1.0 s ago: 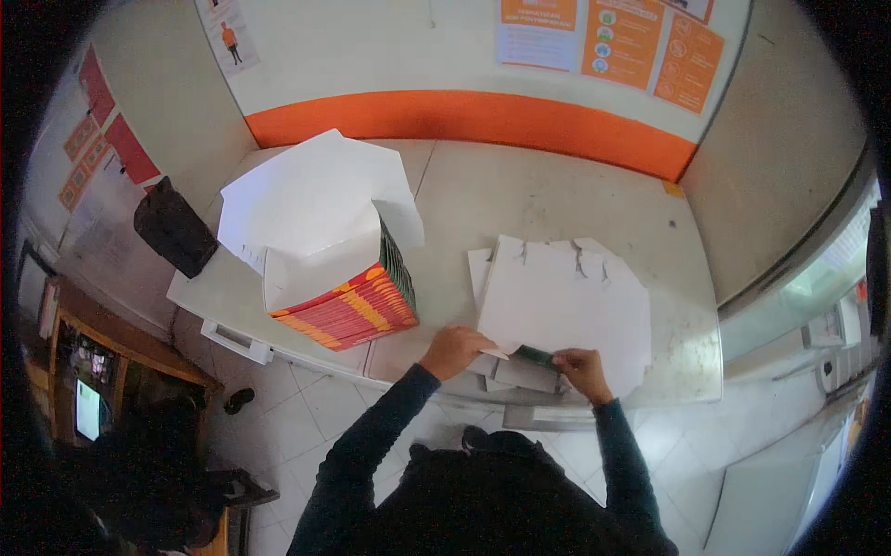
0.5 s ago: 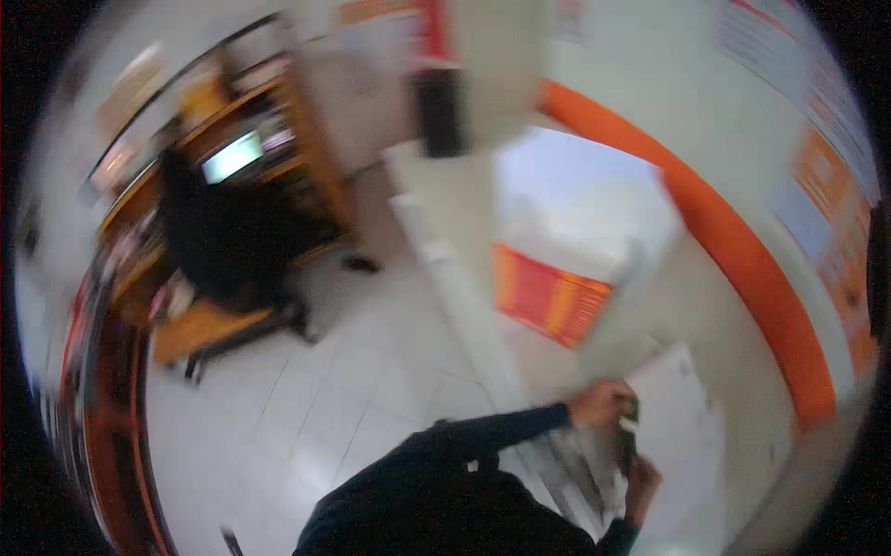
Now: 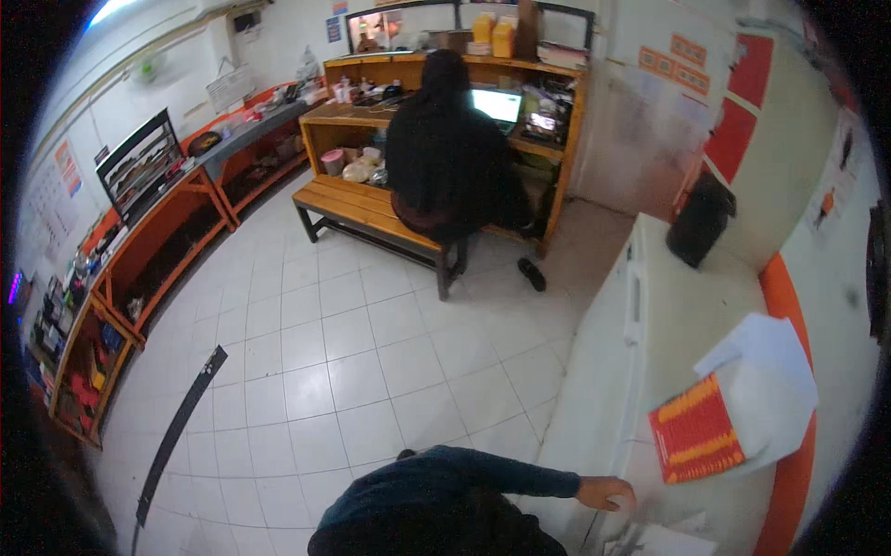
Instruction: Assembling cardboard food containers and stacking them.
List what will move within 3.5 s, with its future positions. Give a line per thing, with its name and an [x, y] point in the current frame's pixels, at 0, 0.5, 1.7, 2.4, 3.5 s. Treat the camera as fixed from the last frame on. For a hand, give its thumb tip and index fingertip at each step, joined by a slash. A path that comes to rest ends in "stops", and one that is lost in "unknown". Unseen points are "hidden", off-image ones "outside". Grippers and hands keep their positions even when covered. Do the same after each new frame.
left hand: [615, 510]/[628, 505] [360, 344]/[368, 340] [234, 275]/[235, 278] [248, 209]/[249, 213] [326, 105]/[328, 105]
right hand: outside [561, 438]/[570, 441] [291, 231]/[295, 233] [299, 192]/[301, 194] [351, 96]/[356, 93]

